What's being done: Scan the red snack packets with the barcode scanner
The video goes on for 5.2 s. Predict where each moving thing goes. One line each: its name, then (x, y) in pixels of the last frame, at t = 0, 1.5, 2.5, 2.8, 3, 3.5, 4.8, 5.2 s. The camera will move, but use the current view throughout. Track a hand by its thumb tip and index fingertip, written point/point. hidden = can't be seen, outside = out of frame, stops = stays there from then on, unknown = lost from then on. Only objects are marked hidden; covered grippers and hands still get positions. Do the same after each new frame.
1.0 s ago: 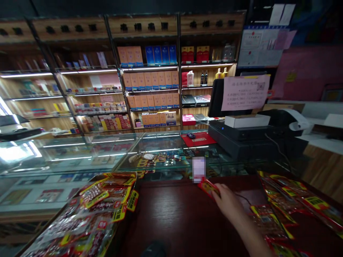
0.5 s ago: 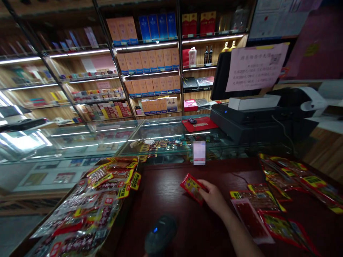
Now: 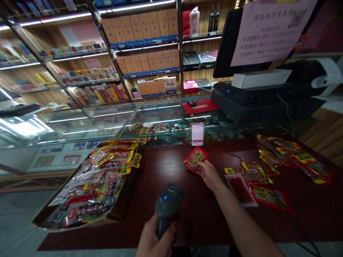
dark gray barcode scanner: (168, 205) (180, 197) (182, 196) (181, 196) (181, 199) (181, 196) (186, 184) (186, 183)
left hand: (180, 221)/(175, 225) (181, 217)/(182, 219) (183, 214)/(186, 216) (181, 215)/(184, 217) (180, 222)/(184, 223) (182, 214)/(184, 217) (189, 199)/(188, 201) (191, 196)/(187, 199)

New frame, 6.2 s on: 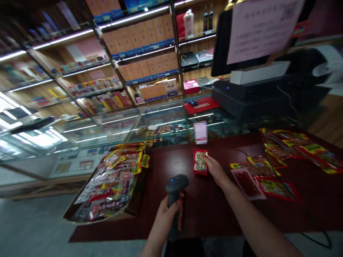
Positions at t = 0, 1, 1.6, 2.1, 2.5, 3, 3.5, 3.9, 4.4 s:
dark gray barcode scanner: (176, 188) (156, 190) (164, 188) (163, 190) (161, 192) (162, 195) (169, 192) (169, 196) (168, 216)
small red snack packet: (200, 162) (122, 156) stops
red snack packet with pale border: (248, 183) (248, 183) (230, 176) (203, 167) (204, 173) (199, 173) (204, 172) (205, 171) (206, 168)
left hand: (181, 200)/(181, 197) (160, 197)/(165, 196) (172, 196)/(172, 196) (171, 197)/(171, 196) (169, 199)/(169, 197) (170, 202)/(171, 199) (173, 204)/(176, 204) (169, 211)/(174, 208) (177, 242)/(172, 244)
right hand: (202, 158)/(199, 158) (198, 170)/(193, 164) (236, 182)/(232, 176) (203, 168)/(202, 165) (205, 174)/(205, 171) (205, 180)/(199, 168) (205, 177)/(213, 162) (207, 175)/(210, 163) (209, 175)/(212, 164)

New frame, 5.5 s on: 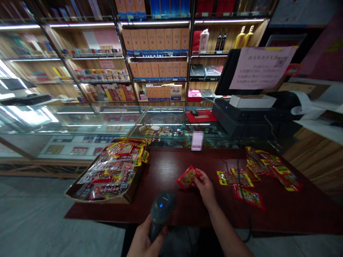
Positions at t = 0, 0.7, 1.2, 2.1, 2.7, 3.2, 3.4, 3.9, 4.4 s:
dark gray barcode scanner: (162, 210) (163, 215) (154, 216) (139, 217) (163, 208) (158, 210) (163, 213) (167, 220) (165, 215)
red snack packet with pale border: (188, 178) (182, 176) (171, 179) (112, 183) stops
long yellow-ended snack packet: (235, 179) (235, 179) (235, 179) (235, 179) (197, 183) (192, 182) (184, 180) (179, 184) (178, 185)
left hand: (167, 227)/(166, 223) (168, 237)/(167, 235) unknown
right hand: (194, 177)/(196, 170) (190, 171)/(190, 168) (176, 173)/(177, 171) (149, 168)/(147, 162) (184, 189)/(187, 181) (200, 190)/(198, 181) (189, 185)/(189, 183) (187, 198)/(180, 184) (186, 197)/(178, 182)

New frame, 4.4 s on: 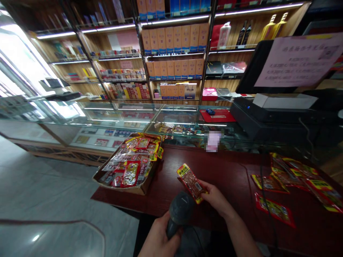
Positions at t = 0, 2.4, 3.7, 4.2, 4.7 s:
dark gray barcode scanner: (181, 210) hidden (176, 208) (176, 213) (164, 211)
long yellow-ended snack packet: (191, 183) (113, 176) stops
small red snack packet: (274, 210) (248, 199) (199, 179) (196, 177) (183, 173)
right hand: (200, 196)/(192, 180) (217, 184)/(228, 179) (197, 187)/(197, 184) (200, 182)/(196, 180) (186, 177)/(184, 177)

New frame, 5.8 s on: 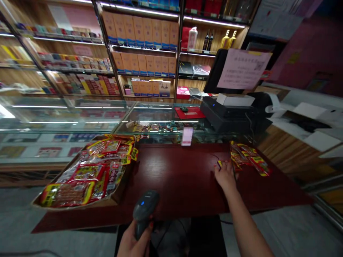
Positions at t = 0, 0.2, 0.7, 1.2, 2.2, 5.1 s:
dark gray barcode scanner: (151, 210) (153, 209) (147, 210) (151, 210) (165, 209) hidden
yellow-edged snack packet: (226, 166) (212, 169) (188, 171) (196, 175) (180, 184) (102, 161)
pile of red and yellow snack packets: (249, 157) (249, 157) (249, 157) (249, 157) (249, 157) (228, 171)
right hand: (215, 167)/(223, 164) (200, 176)/(205, 170) (191, 175)/(187, 164) (192, 177)/(191, 168) (180, 177)/(179, 176) (218, 166)/(216, 158)

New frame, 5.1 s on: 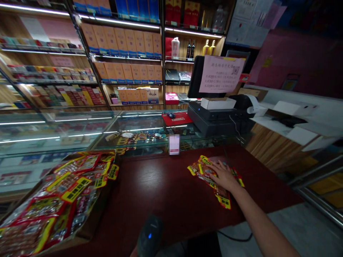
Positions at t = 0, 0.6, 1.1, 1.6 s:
long yellow-ended snack packet: (210, 170) (206, 177) (177, 196) (158, 200)
right hand: (209, 174)/(207, 165) (202, 177)/(202, 170) (178, 184)/(176, 176) (163, 199)/(160, 193)

